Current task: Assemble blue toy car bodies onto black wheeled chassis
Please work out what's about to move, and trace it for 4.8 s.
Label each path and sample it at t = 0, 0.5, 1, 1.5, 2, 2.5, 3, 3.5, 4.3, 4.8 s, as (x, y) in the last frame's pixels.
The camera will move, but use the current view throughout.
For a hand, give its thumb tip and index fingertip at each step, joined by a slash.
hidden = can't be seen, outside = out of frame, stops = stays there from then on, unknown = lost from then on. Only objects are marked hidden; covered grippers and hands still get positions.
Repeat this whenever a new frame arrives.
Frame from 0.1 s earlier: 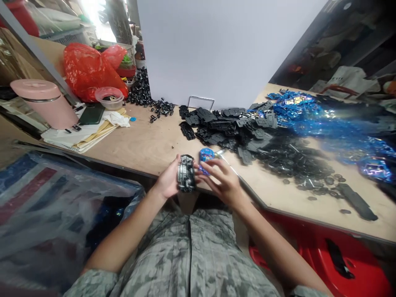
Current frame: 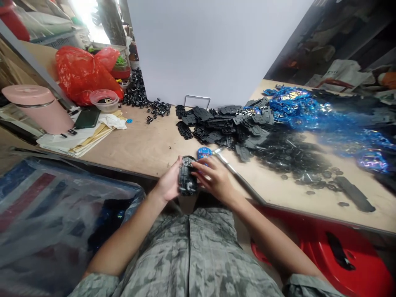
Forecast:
shiny blue toy car body: (204, 157) (204, 157) (206, 159) (208, 156) (194, 169) (193, 169) (192, 169) (192, 169) (198, 174) (201, 180)
left hand: (183, 157)/(198, 158) (197, 172)/(201, 167) (190, 170)/(198, 168) (176, 159)/(192, 157) (182, 159)/(202, 160) (181, 158)/(202, 161) (180, 157)/(202, 159) (181, 159)/(203, 160) (204, 175)/(205, 169) (207, 184)/(209, 173)
right hand: (197, 173)/(192, 164) (205, 171)/(200, 161) (211, 171)/(208, 161) (214, 178)/(209, 170) (205, 193)/(196, 189) (202, 192)/(192, 186) (199, 192)/(188, 185) (199, 192)/(189, 184) (207, 198)/(195, 197) (212, 173)/(211, 157)

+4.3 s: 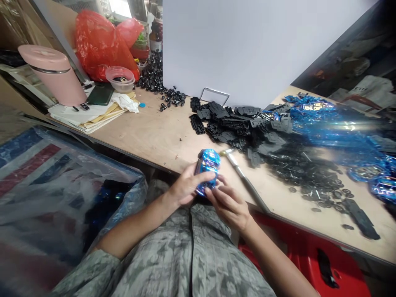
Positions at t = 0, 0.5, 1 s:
shiny blue toy car body: (208, 171) (211, 178) (213, 179)
black wheeled toy car chassis: (199, 169) (202, 175) (204, 176)
left hand: (218, 173)/(217, 167) (220, 183)/(221, 171) (226, 185)/(222, 178)
right hand: (213, 196)/(202, 193) (225, 172)/(227, 156) (222, 164)/(218, 164)

